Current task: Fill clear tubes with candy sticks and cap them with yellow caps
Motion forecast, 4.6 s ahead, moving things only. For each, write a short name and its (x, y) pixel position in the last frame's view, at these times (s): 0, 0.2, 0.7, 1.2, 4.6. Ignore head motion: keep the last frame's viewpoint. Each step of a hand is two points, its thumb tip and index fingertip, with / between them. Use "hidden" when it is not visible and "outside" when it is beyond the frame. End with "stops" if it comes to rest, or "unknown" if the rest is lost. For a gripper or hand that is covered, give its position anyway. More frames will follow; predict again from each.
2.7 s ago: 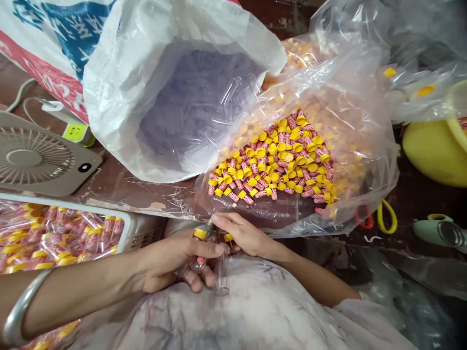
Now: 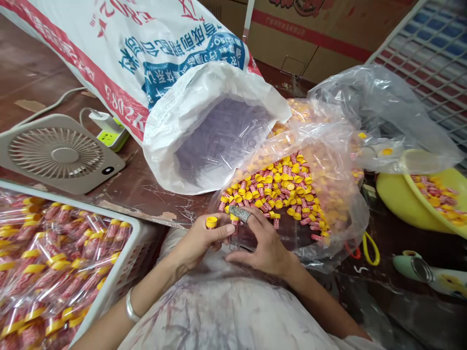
left hand: (240, 228)/(234, 232) (239, 225)/(236, 232) (225, 215)/(234, 219) (235, 221)/(242, 227) (204, 202)/(210, 194)
right hand: (227, 253)/(233, 216) (222, 252)/(235, 217) (225, 248)/(240, 209) (273, 219)/(273, 219) (286, 192)/(281, 195)

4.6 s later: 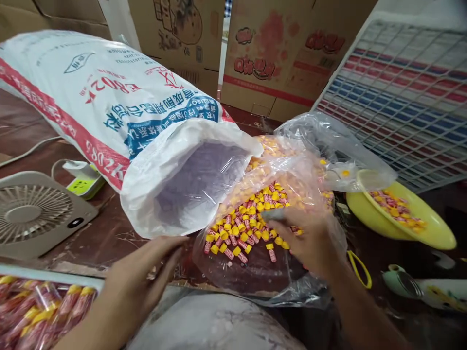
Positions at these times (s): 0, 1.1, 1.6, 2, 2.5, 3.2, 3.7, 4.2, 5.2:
bunch of clear candy tubes with yellow caps: hidden (225, 241) (220, 237) (197, 206) (191, 248) (212, 250) (222, 222) (221, 191) (219, 246)
left hand: (186, 251)/(193, 240) (228, 250)/(228, 239) (233, 243)/(232, 235) (193, 205)/(190, 204) (210, 245)/(213, 237) (230, 252)/(229, 249) (236, 224)/(233, 225) (222, 196)/(223, 195) (235, 251)/(240, 252)
right hand: (266, 227)/(263, 231) (235, 236)/(231, 230) (221, 259)/(231, 224) (248, 233)/(246, 234) (247, 228)/(245, 235) (224, 252)/(228, 245) (231, 255)/(245, 218) (271, 249)/(271, 244) (221, 272)/(233, 235)

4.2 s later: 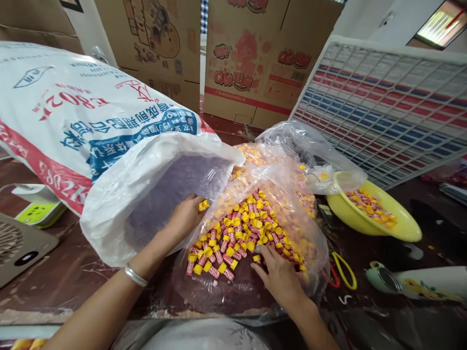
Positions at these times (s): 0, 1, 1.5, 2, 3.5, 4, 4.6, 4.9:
bunch of clear candy tubes with yellow caps: (204, 205) (196, 270) (22, 332) hidden hidden hidden hidden hidden
bunch of clear candy tubes with yellow caps: hidden hidden hidden hidden (203, 274) (184, 228) (184, 234) (187, 251)
left hand: (205, 210)/(207, 208) (213, 275)/(221, 274) outside/(33, 325) outside (211, 283)/(211, 274) (176, 230)/(183, 229) (179, 230)/(186, 230) (196, 256)/(199, 253)
right hand: (258, 262)/(258, 257) (200, 300)/(213, 255) unknown

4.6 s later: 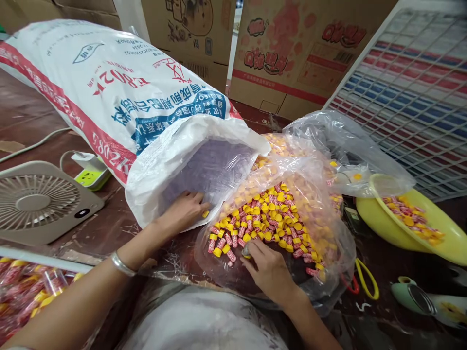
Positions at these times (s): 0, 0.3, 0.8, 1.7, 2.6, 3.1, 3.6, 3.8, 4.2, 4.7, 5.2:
bunch of clear candy tubes with yellow caps: (205, 213) (211, 228) (220, 243) (224, 199) (224, 250) (98, 254) outside hidden hidden hidden hidden
left hand: (201, 208)/(206, 210) (220, 233)/(221, 231) (236, 249)/(231, 256) (215, 199)/(215, 202) (238, 260)/(239, 257) (113, 260)/(116, 241) outside unknown
right hand: (246, 255)/(247, 256) (257, 240)/(262, 230) (215, 287)/(232, 237) (260, 240)/(257, 242) (224, 281)/(239, 238) unknown

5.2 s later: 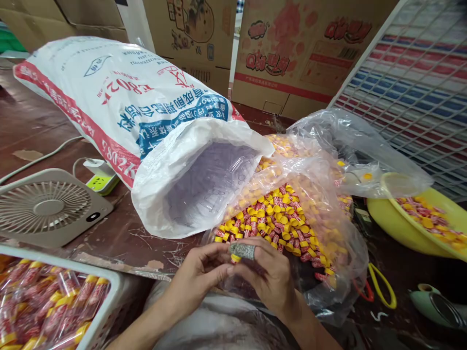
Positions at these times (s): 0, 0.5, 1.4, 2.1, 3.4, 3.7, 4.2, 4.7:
bunch of clear candy tubes with yellow caps: (229, 258) (210, 248) (195, 201) (221, 269) (210, 251) (216, 254) (207, 207) (197, 211)
left hand: (239, 267)/(236, 263) (229, 255)/(221, 252) (212, 202)/(210, 199) (236, 263)/(233, 280) (231, 260)/(231, 253) (233, 262)/(233, 259) (200, 203)/(207, 206) (211, 222)/(205, 213)
right hand: (235, 265)/(233, 250) (224, 280)/(231, 240) (274, 230)/(272, 225) (217, 308)/(230, 264) (236, 241)/(233, 235) (213, 277)/(228, 243) (248, 249)/(248, 254) (251, 243)/(256, 239)

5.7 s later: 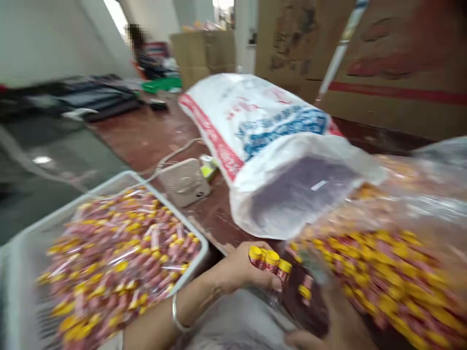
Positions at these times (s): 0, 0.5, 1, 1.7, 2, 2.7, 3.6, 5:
bunch of clear candy tubes with yellow caps: hidden hidden hidden (267, 216) (278, 247) (310, 275) (282, 245) (265, 208)

